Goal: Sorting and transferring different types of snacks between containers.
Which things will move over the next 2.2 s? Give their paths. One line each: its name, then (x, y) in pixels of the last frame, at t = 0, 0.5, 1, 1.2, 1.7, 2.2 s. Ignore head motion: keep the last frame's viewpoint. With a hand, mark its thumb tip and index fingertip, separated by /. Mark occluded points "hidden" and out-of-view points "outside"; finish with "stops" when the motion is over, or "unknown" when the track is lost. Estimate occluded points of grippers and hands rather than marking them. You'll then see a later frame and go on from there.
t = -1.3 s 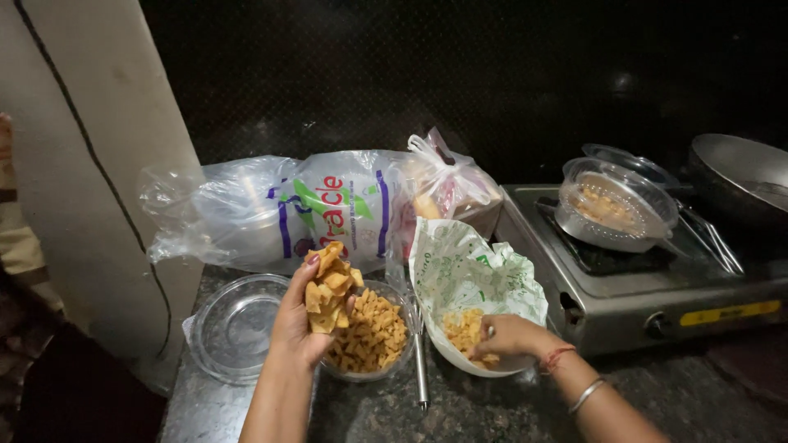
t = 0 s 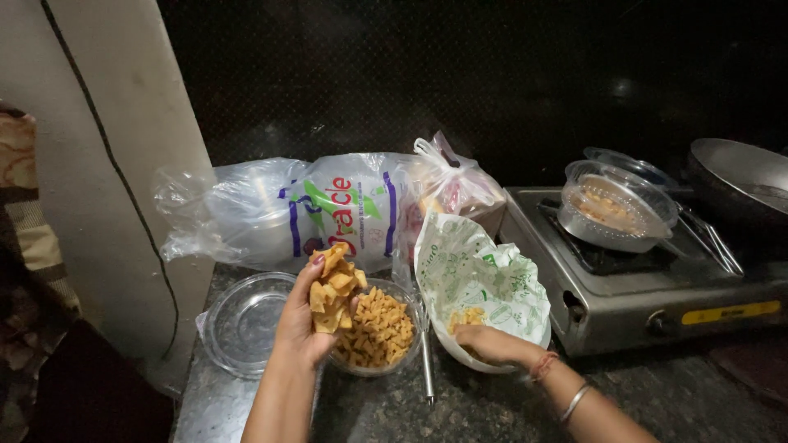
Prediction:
bunch of flat golden crackers: (332, 289) (325, 291) (312, 296) (305, 294) (290, 300) (295, 299)
handful of small fried snack sticks: hidden hidden (472, 277) (414, 271) hidden hidden
left hand: (319, 262)/(323, 256) (310, 265)/(318, 259) (294, 269)/(305, 261) (288, 270)/(295, 261) (268, 277)/(277, 269) (275, 274)/(280, 265)
right hand: (457, 335)/(456, 345) (458, 336)/(473, 347) (470, 259)/(465, 269) (407, 251)/(406, 267) (381, 297)/(365, 289) (352, 340)/(347, 310)

